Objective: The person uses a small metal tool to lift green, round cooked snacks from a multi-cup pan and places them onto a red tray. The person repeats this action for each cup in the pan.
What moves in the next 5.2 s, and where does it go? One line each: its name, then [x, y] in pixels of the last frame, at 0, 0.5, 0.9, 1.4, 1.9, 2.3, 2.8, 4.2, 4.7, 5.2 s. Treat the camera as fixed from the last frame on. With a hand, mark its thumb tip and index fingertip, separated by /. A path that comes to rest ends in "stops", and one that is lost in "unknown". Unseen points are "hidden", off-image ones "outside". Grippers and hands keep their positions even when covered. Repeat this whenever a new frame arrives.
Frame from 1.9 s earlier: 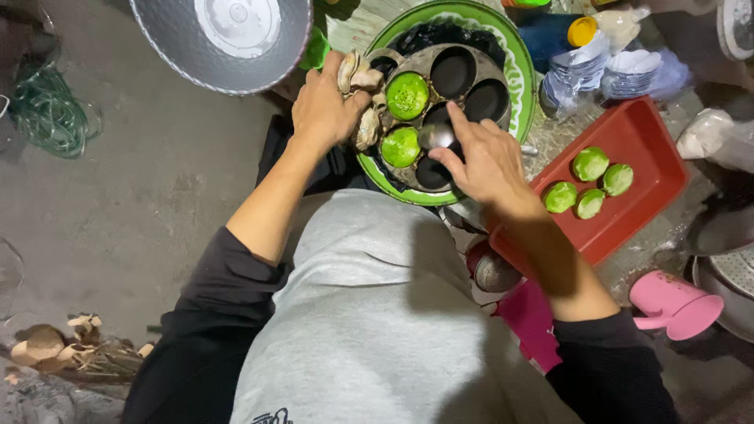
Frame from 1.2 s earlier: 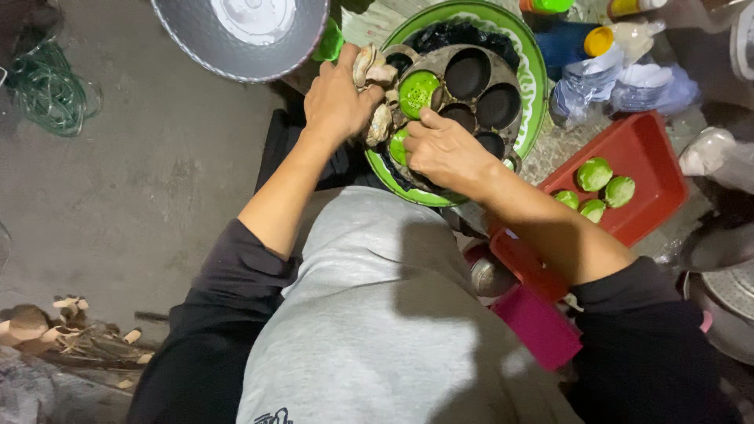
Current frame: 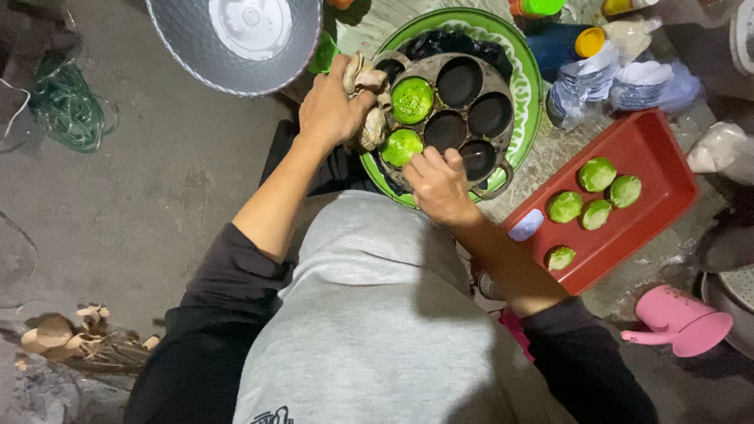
metal spoon: [454, 158] [455, 162] [454, 167] [435, 153] [472, 141] [440, 155] [456, 156] [514, 181] hidden hidden
beige cloth rag: [368, 94] [369, 95] [368, 96] [368, 95] [366, 96] [368, 92] [392, 100] [394, 129] [398, 153] [403, 147]
seven-cup metal pan: [445, 127] [445, 127] [445, 127] [445, 127] [445, 127] [445, 127] [470, 126] [491, 123] [486, 119] [486, 119]
round green snack: [402, 147] [402, 146] [403, 146] [410, 140] [423, 150] [423, 150] [423, 150] [423, 150] [423, 150] [451, 154]
left hand: [372, 98]/[350, 60] [372, 98]/[350, 60] [373, 98]/[350, 62] [373, 96]/[350, 59] [371, 95]/[349, 57] [371, 95]/[347, 59] [396, 101]/[375, 68] [395, 122]/[377, 105] [398, 151]/[378, 144] [403, 151]/[384, 126]
right hand: [415, 173]/[408, 171] [406, 171]/[404, 169] [403, 167]/[404, 168] [432, 160]/[442, 161] [467, 160]/[474, 146] [446, 166]/[449, 171] [453, 165]/[461, 169] [511, 192]/[516, 188] [495, 177]/[504, 171] [484, 175]/[489, 167]

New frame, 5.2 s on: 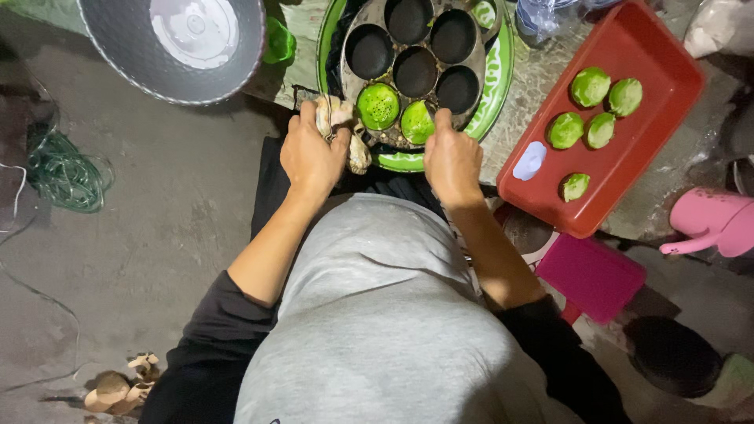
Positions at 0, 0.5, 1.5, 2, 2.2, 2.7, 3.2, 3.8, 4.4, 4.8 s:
right hand: [439, 133]/[442, 123] [443, 130]/[446, 124] [440, 131]/[445, 118] [439, 126]/[441, 113] [436, 128]/[437, 118] [436, 124]/[440, 112] [431, 124]/[428, 114] [438, 139]/[437, 127] [427, 129]/[429, 119] [431, 132]/[429, 125]

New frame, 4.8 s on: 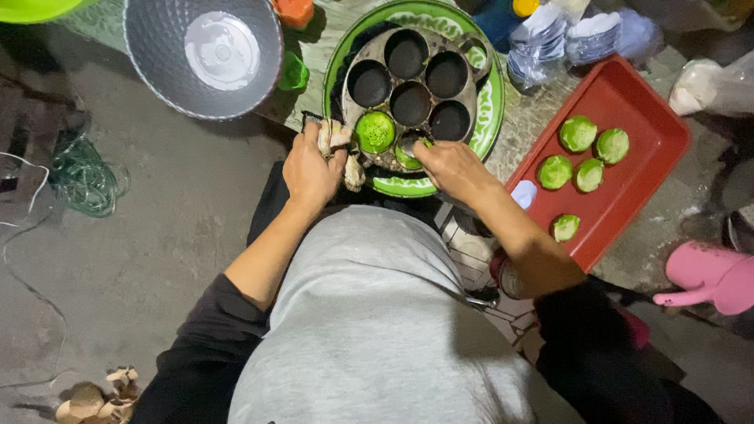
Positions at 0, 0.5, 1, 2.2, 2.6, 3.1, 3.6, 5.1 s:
metal spoon: [416, 153] [421, 161] [427, 144] [539, 163] [408, 146] hidden hidden [331, 104]
round green snack: [408, 153] [415, 155] [414, 150] [569, 195] stops
left hand: [343, 152]/[321, 131] [342, 150]/[321, 130] [342, 152]/[319, 130] [334, 144]/[312, 115] [346, 147]/[323, 127] [349, 141]/[330, 119] [348, 146]/[330, 125] [351, 144]/[331, 116]
right hand: [428, 161]/[427, 155] [445, 178]/[443, 171] [430, 167]/[432, 128] [542, 165]/[544, 162] [414, 152]/[417, 150] [392, 138]/[395, 139] [398, 138]/[394, 138] [371, 123]/[363, 92]

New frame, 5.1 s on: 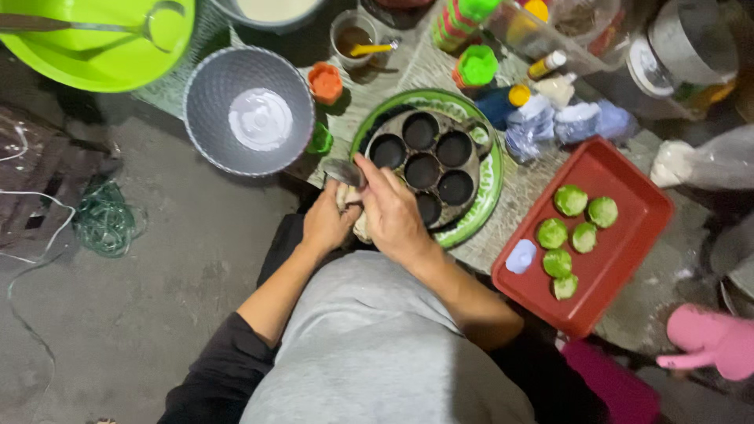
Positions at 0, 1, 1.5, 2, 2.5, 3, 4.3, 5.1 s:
metal spoon: [346, 173] hidden hidden hidden hidden hidden hidden [397, 183]
right hand: [378, 190]/[373, 165] [409, 204]/[413, 203] [408, 204]/[412, 202] [410, 200]/[412, 203] [411, 194]/[410, 197] [408, 195]/[407, 194] stops

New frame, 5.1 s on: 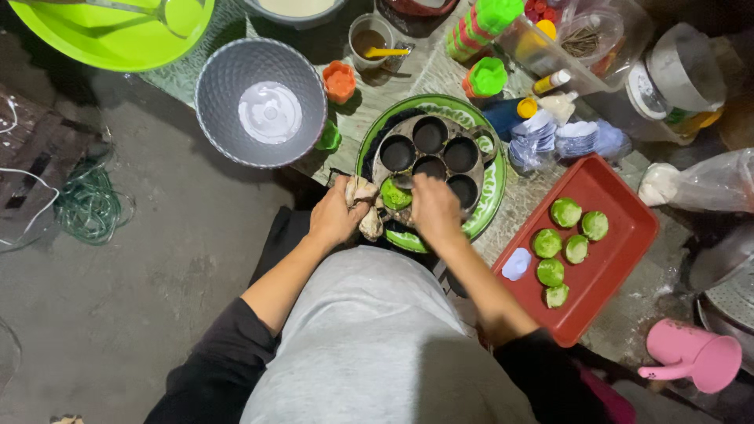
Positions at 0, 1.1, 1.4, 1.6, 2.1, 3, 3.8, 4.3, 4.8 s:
metal spoon: [405, 183] [400, 148] [399, 147] hidden hidden [436, 179] [413, 200] stops
right hand: [416, 189]/[417, 190] [398, 155]/[415, 151] [408, 191]/[416, 188] [403, 196]/[407, 194] [403, 198]/[405, 197] [433, 184]/[436, 179] [397, 186]/[402, 185] [399, 191]/[399, 191] [402, 193]/[397, 189]

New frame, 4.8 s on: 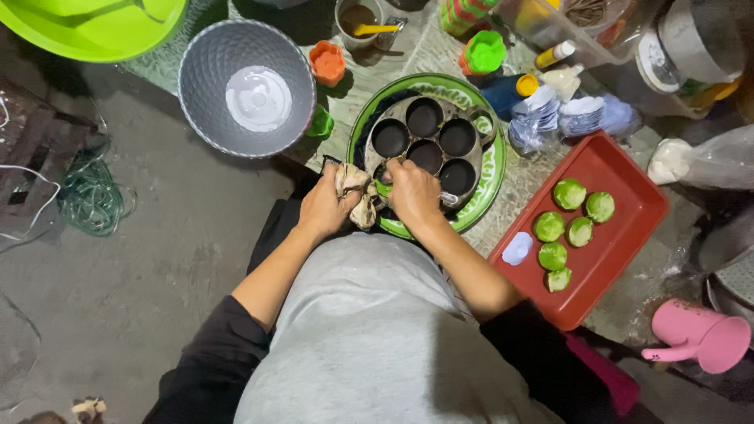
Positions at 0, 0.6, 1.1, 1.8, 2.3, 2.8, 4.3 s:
metal spoon: [403, 184] [412, 177] [408, 179] [412, 190] [413, 190] [489, 165] hidden
round green snack: [383, 186] [390, 186] [383, 185] [389, 177] [419, 171] [446, 165] [519, 283]
left hand: [361, 191]/[340, 170] [359, 191]/[340, 171] [357, 193]/[340, 170] [359, 192]/[339, 172] [358, 193]/[338, 168] [356, 196]/[334, 168] [368, 192]/[360, 168]
right hand: [396, 177]/[391, 173] [405, 170]/[413, 170] [391, 174]/[397, 170] [408, 195]/[405, 163] [404, 202]/[391, 183] [452, 176]/[463, 165] [545, 275]/[548, 276]

